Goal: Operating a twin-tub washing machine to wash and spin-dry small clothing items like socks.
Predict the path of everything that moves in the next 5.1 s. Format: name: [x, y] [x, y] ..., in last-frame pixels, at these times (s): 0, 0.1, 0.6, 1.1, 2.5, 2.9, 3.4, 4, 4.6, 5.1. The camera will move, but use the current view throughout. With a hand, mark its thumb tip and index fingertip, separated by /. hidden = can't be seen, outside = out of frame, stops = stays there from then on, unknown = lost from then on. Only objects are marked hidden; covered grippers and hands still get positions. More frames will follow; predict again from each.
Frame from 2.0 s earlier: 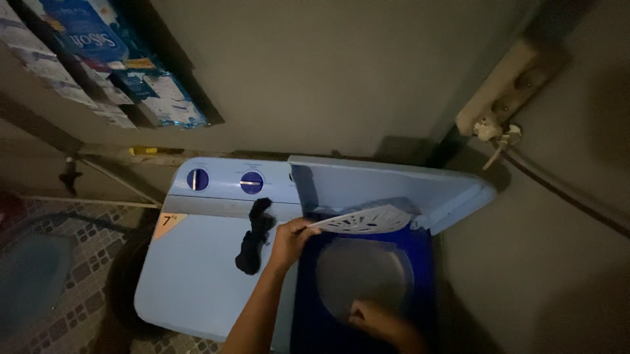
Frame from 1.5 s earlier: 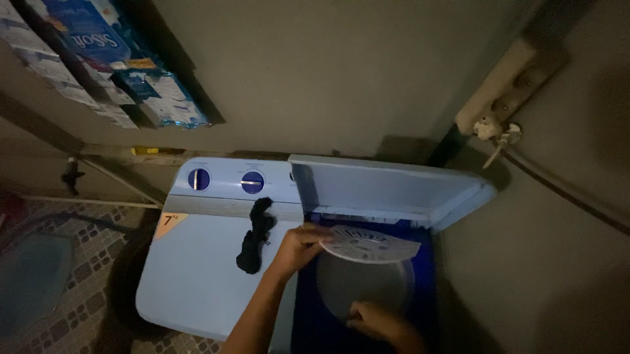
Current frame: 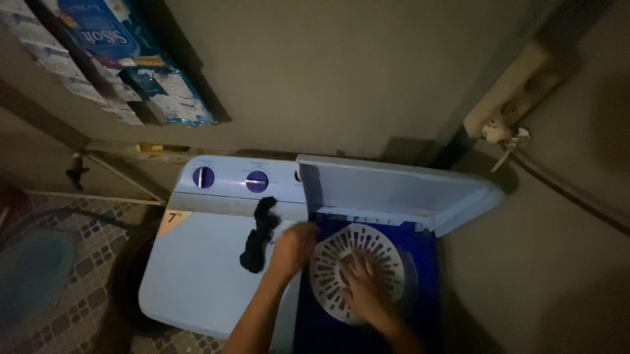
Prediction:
light blue spin tub lid with yellow-black label: [392, 193] [392, 193] [398, 196] [412, 218] [365, 306] [363, 295] [299, 230] stops
black sock: [259, 237] [259, 237] [259, 237] [259, 237] [259, 237] [259, 237] [259, 237] [262, 221] [263, 213] [264, 228]
left hand: [313, 240]/[315, 234] [303, 221]/[305, 212] [294, 168]/[309, 155] [292, 190]/[311, 177] [316, 258]/[314, 231] [311, 248]/[310, 223] [310, 245]/[311, 225] [266, 235]/[262, 218] [260, 226]/[267, 235] [267, 233]/[267, 237]
right hand: [341, 292]/[337, 259] [338, 290]/[335, 256] [344, 233]/[341, 207] [342, 219]/[336, 188] outside/[283, 341] [299, 334]/[294, 336] [293, 299]/[296, 294] [313, 272]/[313, 263] [310, 270]/[306, 254] [315, 271]/[311, 252]

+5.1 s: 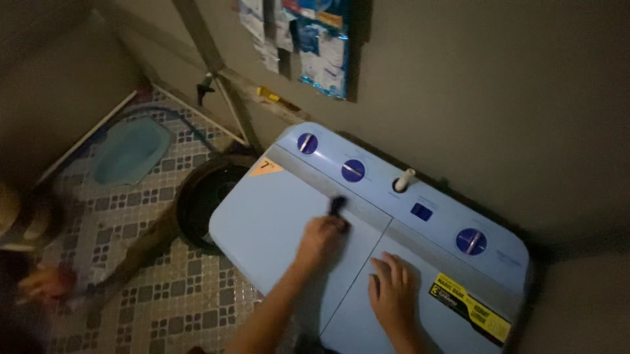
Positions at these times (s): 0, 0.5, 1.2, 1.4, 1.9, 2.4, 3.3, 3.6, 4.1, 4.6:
black sock: [338, 213] [328, 206] [293, 172] [269, 148] [281, 149] [285, 151] [292, 127] [298, 125] [295, 131] [327, 146]
left hand: [345, 221]/[341, 224] [333, 225]/[335, 216] [300, 185]/[300, 185] [281, 163]/[282, 154] [286, 159]/[287, 154] [286, 154]/[287, 148] [286, 128]/[291, 119] [293, 129]/[295, 120] [292, 139]/[294, 130] [322, 159]/[326, 149]
right hand: [371, 279]/[376, 260] [358, 259]/[362, 242] [322, 222]/[325, 203] [318, 216]/[322, 199] [319, 219]/[323, 201] [320, 221]/[323, 201] [324, 218]/[326, 201] [325, 217]/[327, 199] [308, 193]/[309, 179] [311, 194]/[320, 175]

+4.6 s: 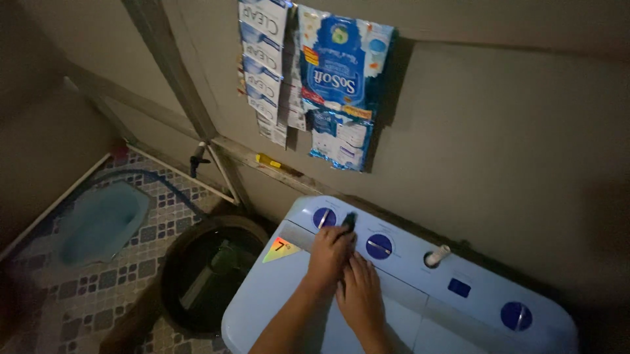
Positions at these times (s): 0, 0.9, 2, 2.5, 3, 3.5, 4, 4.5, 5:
black sock: [348, 224] [397, 226] [423, 240] [428, 273] [419, 295] [388, 319] [354, 301] [335, 281] [315, 274]
left hand: [349, 243]/[352, 231] [397, 238]/[399, 238] [419, 251]/[425, 248] [428, 290]/[434, 288] [411, 308]/[417, 300] [383, 333]/[386, 331] [351, 311]/[346, 318] [336, 298]/[334, 303] [315, 290]/[315, 293]
right hand: [340, 283]/[348, 261] [343, 281]/[350, 269] [338, 279]/[347, 270] [392, 334]/[395, 323] [413, 317]/[414, 306] [391, 317]/[393, 301] [383, 315]/[385, 302] [382, 317]/[384, 302] [383, 320]/[385, 306]

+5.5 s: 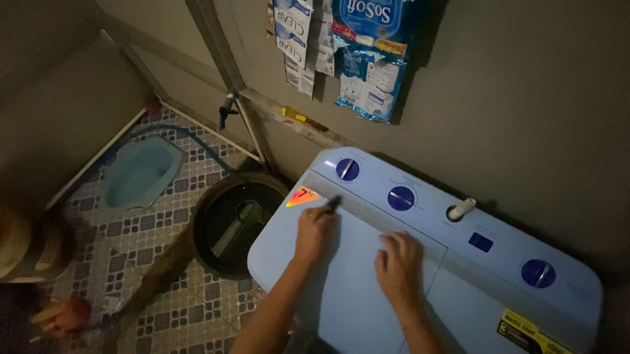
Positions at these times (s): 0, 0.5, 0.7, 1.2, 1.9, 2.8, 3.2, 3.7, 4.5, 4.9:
black sock: [332, 205] [313, 232] [302, 261] [275, 257] [272, 261] [292, 200] [283, 217] [297, 208] [332, 232] [336, 216]
left hand: [329, 216]/[332, 216] [314, 243]/[307, 221] [302, 267]/[296, 245] [274, 269]/[269, 246] [269, 272]/[264, 252] [292, 206]/[288, 192] [282, 222]/[278, 209] [295, 216]/[292, 200] [329, 241]/[327, 225] [330, 220]/[330, 204]
right hand: [380, 252]/[384, 237] [323, 228]/[316, 217] [314, 259]/[307, 246] [286, 250]/[280, 241] [280, 258]/[274, 248] [300, 200]/[299, 189] [294, 213]/[291, 203] [312, 209]/[310, 199] [343, 229]/[340, 219] [346, 221]/[346, 210]

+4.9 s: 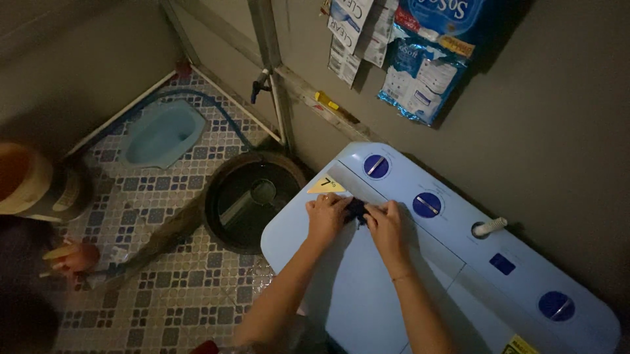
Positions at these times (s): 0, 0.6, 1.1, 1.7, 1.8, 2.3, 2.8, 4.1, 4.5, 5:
black sock: [355, 210] [379, 227] [388, 265] [406, 279] [418, 264] [432, 305] [461, 320] [506, 342] [475, 306] [393, 269]
left hand: [348, 213]/[350, 198] [369, 231]/[372, 215] [381, 272]/[385, 255] [398, 288]/[405, 267] [414, 270]/[417, 251] [424, 312]/[437, 292] [454, 327]/[466, 308] [501, 351]/[516, 333] [469, 317]/[482, 297] [387, 276]/[390, 257]
right hand: [365, 217]/[366, 206] [391, 235]/[392, 227] [399, 277]/[398, 260] [417, 290]/[419, 276] [428, 273]/[430, 261] [440, 317]/[446, 304] [467, 333]/[475, 320] outside/[517, 346] [479, 316]/[487, 305] [403, 275]/[405, 261]

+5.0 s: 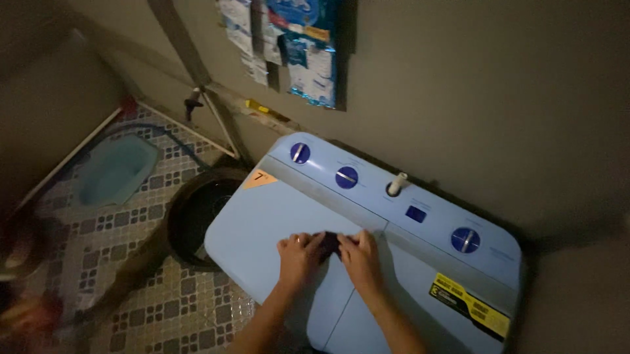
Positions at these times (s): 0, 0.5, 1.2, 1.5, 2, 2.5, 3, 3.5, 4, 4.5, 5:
black sock: [330, 245] [310, 245] [295, 230] [294, 198] [291, 212] [290, 231] [304, 225] [312, 217] [325, 213] [325, 230] [368, 224]
left hand: [326, 252]/[324, 234] [303, 254]/[304, 234] [288, 239]/[288, 220] [286, 204]/[289, 189] [281, 219]/[285, 202] [283, 237]/[285, 219] [297, 232]/[296, 215] [306, 220]/[305, 207] [319, 220]/[319, 203] [319, 235]/[321, 218] [360, 224]/[364, 208]
right hand: [341, 248]/[341, 235] [321, 250]/[321, 237] [306, 240]/[307, 226] [302, 206]/[304, 195] [301, 220]/[302, 208] [301, 235]/[301, 223] [315, 234]/[317, 221] [320, 223]/[322, 211] [332, 220]/[335, 208] [334, 239]/[339, 225] [377, 231]/[384, 220]

